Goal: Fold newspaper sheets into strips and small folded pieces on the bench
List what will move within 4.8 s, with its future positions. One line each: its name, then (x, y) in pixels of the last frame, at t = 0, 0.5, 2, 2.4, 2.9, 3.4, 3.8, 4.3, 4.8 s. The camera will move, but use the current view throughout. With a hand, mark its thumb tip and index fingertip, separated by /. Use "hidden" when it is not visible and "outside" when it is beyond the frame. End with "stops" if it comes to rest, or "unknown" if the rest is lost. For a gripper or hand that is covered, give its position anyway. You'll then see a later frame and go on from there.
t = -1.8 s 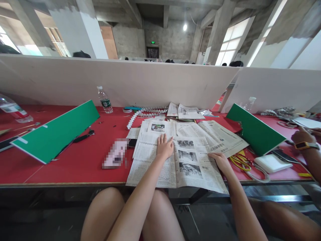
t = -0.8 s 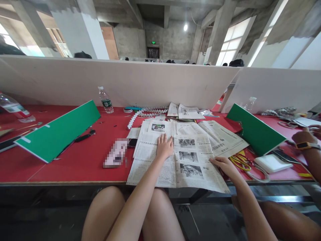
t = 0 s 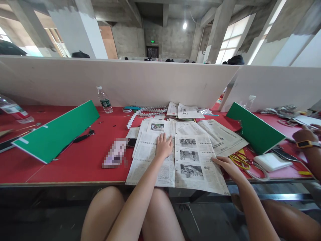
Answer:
newspaper sheet with three photos: (198, 160) (199, 154) (198, 150) (203, 147) (204, 145) (198, 147) (180, 146) (159, 147) (161, 147)
newspaper sheet with text columns: (152, 159) (155, 153) (156, 148) (156, 148) (156, 148) (157, 150) (152, 152) hidden hidden
left hand: (172, 142)/(171, 136) (171, 134)/(175, 128) (170, 162)/(174, 154) (169, 162)/(174, 153) (167, 153)/(165, 143) (128, 145)/(125, 139) (139, 144)/(138, 143) (142, 145)/(140, 141) (110, 145)/(107, 143)
right hand: (211, 159)/(213, 164) (211, 159)/(212, 162) (213, 157)/(214, 159) (219, 155)/(219, 156) (219, 154)/(219, 155) (212, 155)/(212, 155) (194, 151)/(195, 153) (172, 152)/(177, 157) (175, 150)/(179, 158)

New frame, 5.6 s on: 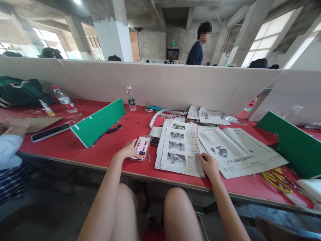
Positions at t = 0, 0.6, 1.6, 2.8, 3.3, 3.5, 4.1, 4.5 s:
newspaper sheet with three photos: (183, 148) (183, 147) (186, 147) (193, 152) (190, 153) (191, 153) (193, 154) (195, 159)
left hand: (142, 157)/(135, 138) (169, 148)/(166, 142) (174, 148)/(175, 143) (165, 145)/(165, 140) (177, 155)/(174, 146) (175, 153)/(174, 141) (175, 146)/(175, 133) (177, 147)/(176, 137)
right hand: (197, 153)/(201, 162) (200, 153)/(201, 161) (198, 153)/(200, 151) (208, 158)/(209, 150) (206, 160)/(205, 152) (206, 160)/(204, 152) (207, 155)/(210, 149) (209, 155)/(208, 154)

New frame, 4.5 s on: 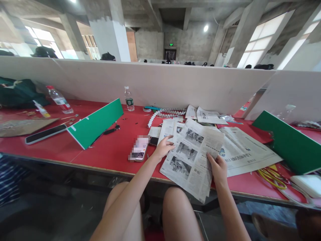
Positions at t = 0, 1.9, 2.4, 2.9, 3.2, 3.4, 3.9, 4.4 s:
left hand: (176, 147)/(175, 137) (140, 150)/(130, 135) (140, 147)/(131, 136) stops

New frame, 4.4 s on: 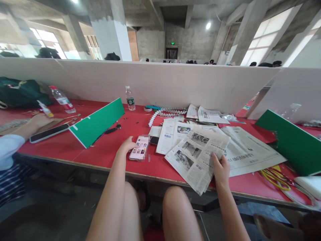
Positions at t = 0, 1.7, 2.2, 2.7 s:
left hand: (139, 147)/(132, 136) (140, 144)/(135, 137) (147, 140)/(138, 134) (148, 153)/(138, 137)

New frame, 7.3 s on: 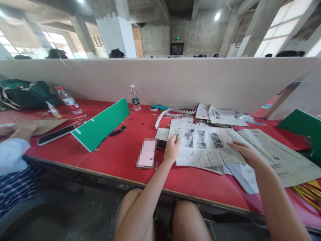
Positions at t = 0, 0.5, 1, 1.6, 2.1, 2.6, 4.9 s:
left hand: (180, 138)/(182, 141) (184, 140)/(184, 144) (174, 137)/(173, 132) (143, 156)/(138, 142) (144, 152)/(139, 142) (148, 147)/(142, 140) (148, 152)/(143, 139)

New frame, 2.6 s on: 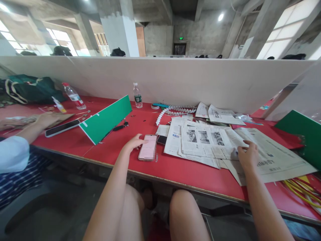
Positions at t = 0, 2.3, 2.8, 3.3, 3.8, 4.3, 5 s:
left hand: (149, 141)/(143, 135) (149, 146)/(144, 134) (147, 142)/(143, 135) (149, 150)/(143, 135) (194, 161)/(193, 150) (194, 154)/(190, 146) (182, 139)/(183, 135)
right hand: (240, 147)/(242, 141) (239, 147)/(240, 141) (238, 147)/(240, 141) (238, 146)/(240, 141) (226, 147)/(238, 144) (222, 146)/(229, 141) (231, 141)/(233, 139)

